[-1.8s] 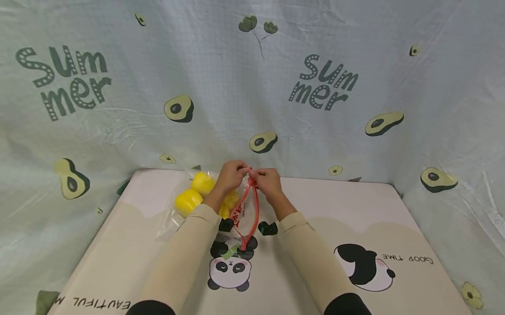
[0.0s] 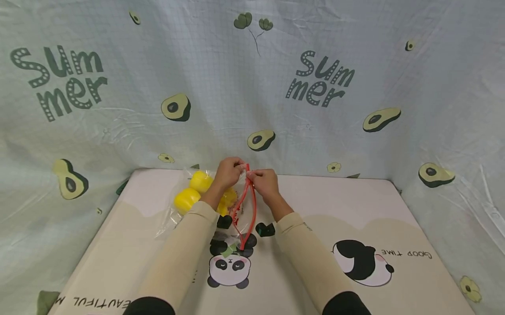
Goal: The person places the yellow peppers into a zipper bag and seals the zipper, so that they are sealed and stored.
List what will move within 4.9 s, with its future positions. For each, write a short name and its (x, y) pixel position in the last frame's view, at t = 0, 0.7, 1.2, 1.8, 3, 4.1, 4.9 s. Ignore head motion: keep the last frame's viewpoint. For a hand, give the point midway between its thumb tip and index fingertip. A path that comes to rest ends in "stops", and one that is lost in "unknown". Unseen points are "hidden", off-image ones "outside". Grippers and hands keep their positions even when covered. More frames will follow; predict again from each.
right hand: (244, 173) (245, 175) (245, 175) (246, 176) (246, 179) (246, 181) (246, 183)

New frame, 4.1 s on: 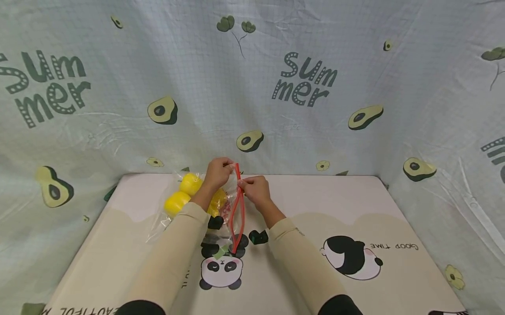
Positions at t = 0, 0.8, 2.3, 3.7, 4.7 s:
right hand: (236, 182) (236, 184) (236, 187) (237, 190) (237, 193)

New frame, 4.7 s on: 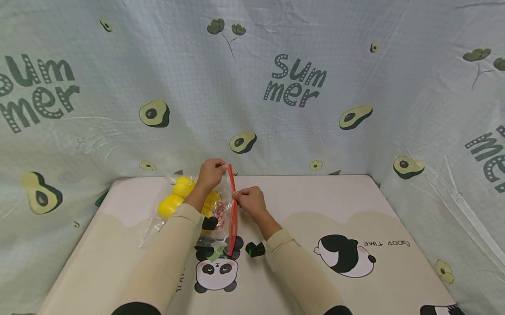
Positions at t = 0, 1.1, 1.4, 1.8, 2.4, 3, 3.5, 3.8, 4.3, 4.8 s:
right hand: (231, 195) (231, 199) (231, 198) (232, 199) (231, 202) (231, 205) (231, 208) (231, 209) stops

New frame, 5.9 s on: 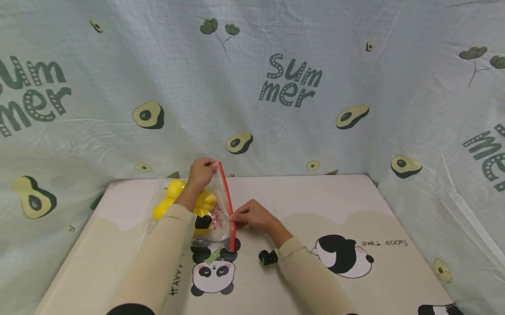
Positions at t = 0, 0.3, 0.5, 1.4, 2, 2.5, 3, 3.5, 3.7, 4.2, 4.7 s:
right hand: (227, 219) (228, 221) (228, 221) (228, 224) (228, 226) (228, 227) (229, 229) stops

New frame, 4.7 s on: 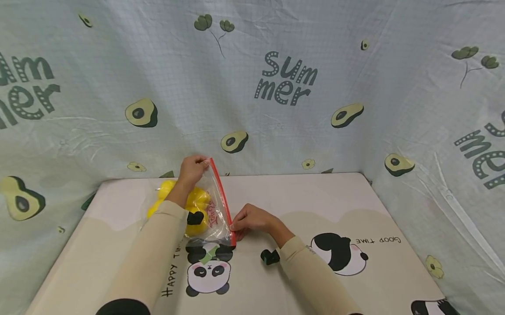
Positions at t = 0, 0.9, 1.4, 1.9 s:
right hand: (227, 231) (229, 232) (230, 235) (230, 241)

